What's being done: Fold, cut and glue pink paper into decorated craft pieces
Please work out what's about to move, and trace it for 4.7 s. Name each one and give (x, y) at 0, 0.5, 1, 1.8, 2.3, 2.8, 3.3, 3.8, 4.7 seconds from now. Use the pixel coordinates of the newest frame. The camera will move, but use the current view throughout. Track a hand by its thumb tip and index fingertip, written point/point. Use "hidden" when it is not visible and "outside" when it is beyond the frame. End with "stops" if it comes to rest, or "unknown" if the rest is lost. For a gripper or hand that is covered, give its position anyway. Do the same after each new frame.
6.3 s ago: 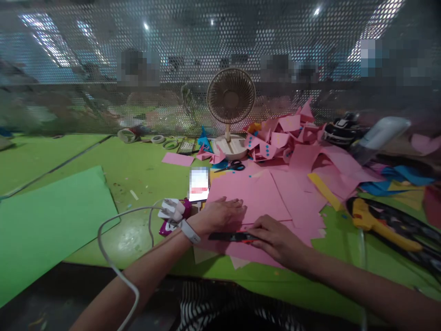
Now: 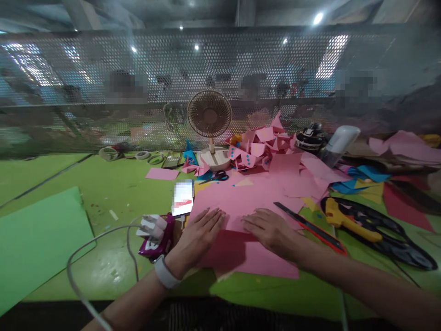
triangular pink paper sheet: (236, 210) (233, 214) (234, 215) (227, 217) (230, 218) (230, 216) (230, 215) (227, 220) (234, 209)
left hand: (213, 228)/(228, 218) (223, 245)/(230, 238) (227, 234)/(226, 236) (208, 236)/(209, 221) (248, 278)/(238, 232) (249, 274)/(239, 231) (248, 274)/(239, 230) (247, 281)/(236, 233) (243, 272)/(238, 231)
right hand: (253, 232)/(241, 226) (253, 239)/(245, 236) (248, 234)/(249, 236) (247, 231)/(251, 233) (246, 233)/(251, 234) (246, 231)/(250, 233) (249, 232)/(252, 232) (187, 206)/(186, 191) (237, 271)/(235, 228)

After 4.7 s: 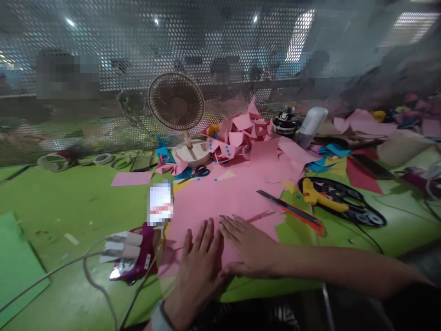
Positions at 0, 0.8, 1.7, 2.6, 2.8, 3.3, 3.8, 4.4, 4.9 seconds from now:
triangular pink paper sheet: (217, 208) (217, 213) (220, 214) (218, 217) (219, 216) (219, 213) (218, 211) stops
left hand: (233, 271)/(223, 230) (235, 270)/(225, 229) (236, 268)/(224, 228) (211, 291)/(194, 246) (207, 293)/(192, 248) (202, 250)/(211, 238) (202, 246)/(209, 236) (202, 233)/(206, 232) (222, 251)/(222, 224)
right hand: (226, 274)/(220, 227) (230, 272)/(220, 226) (243, 260)/(230, 218) (254, 244)/(245, 209) (257, 235)/(252, 205) (247, 227)/(238, 229) (246, 226)/(236, 225) (240, 219)/(241, 222) (240, 218)/(241, 221)

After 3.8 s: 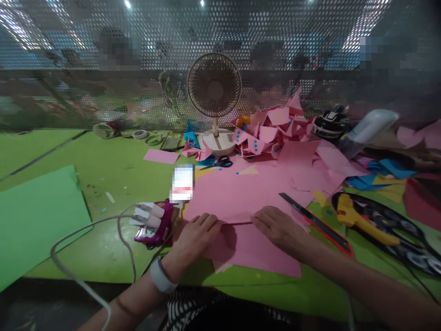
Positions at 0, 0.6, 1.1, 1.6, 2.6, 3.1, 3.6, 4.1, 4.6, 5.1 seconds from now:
triangular pink paper sheet: (236, 203) (237, 202) (237, 200) (237, 201) (235, 200) (235, 206) (235, 202) (234, 202) (232, 204) (223, 206)
left hand: (215, 232)/(223, 225) (217, 220)/(221, 220) (234, 242)/(238, 217) unknown
right hand: (263, 226)/(252, 222) (257, 217)/(257, 220) (257, 216)/(258, 219) (264, 214)/(266, 216) (248, 254)/(242, 216) (248, 258)/(244, 221) (251, 255)/(245, 216) (260, 251)/(256, 214) (268, 250)/(266, 213) (220, 225)/(237, 226)

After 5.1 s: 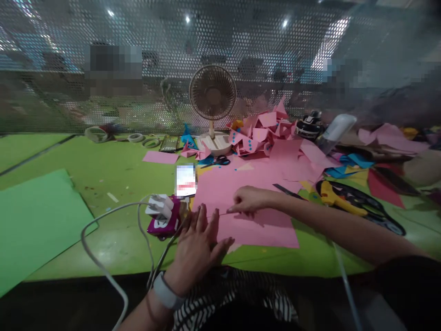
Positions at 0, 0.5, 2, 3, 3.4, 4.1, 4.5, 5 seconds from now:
triangular pink paper sheet: (229, 194) (234, 193) (245, 190) (250, 185) (247, 168) (255, 174) (249, 172) (244, 168)
left hand: (229, 243)/(218, 210) (228, 240)/(222, 209) (248, 205)/(235, 205) (235, 187)/(227, 204) (250, 173)/(251, 179) (261, 183)/(268, 183) (259, 179)/(264, 179) (252, 177)/(254, 182)
right hand: (229, 210)/(242, 211) (257, 208)/(271, 208) (261, 206)/(262, 204) (267, 193)/(267, 195) (268, 187)/(266, 188) (270, 187)/(266, 185) (274, 174)/(273, 180) (281, 169)/(274, 176)

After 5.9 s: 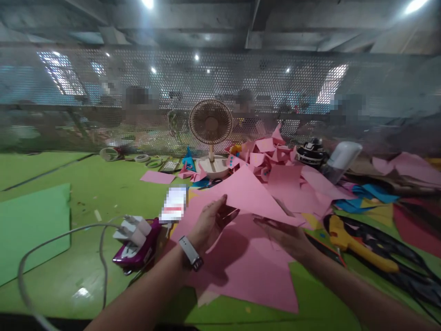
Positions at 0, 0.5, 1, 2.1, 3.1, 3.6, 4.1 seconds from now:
triangular pink paper sheet: (246, 193) (251, 231) (252, 228) (262, 216) (270, 234) (271, 236) (274, 242)
left hand: (228, 200)/(229, 203) (240, 210)/(235, 222) (238, 206)/(238, 215) (254, 228)/(262, 223) (263, 232)/(256, 248) (261, 230)/(253, 249) (266, 237)/(255, 254)

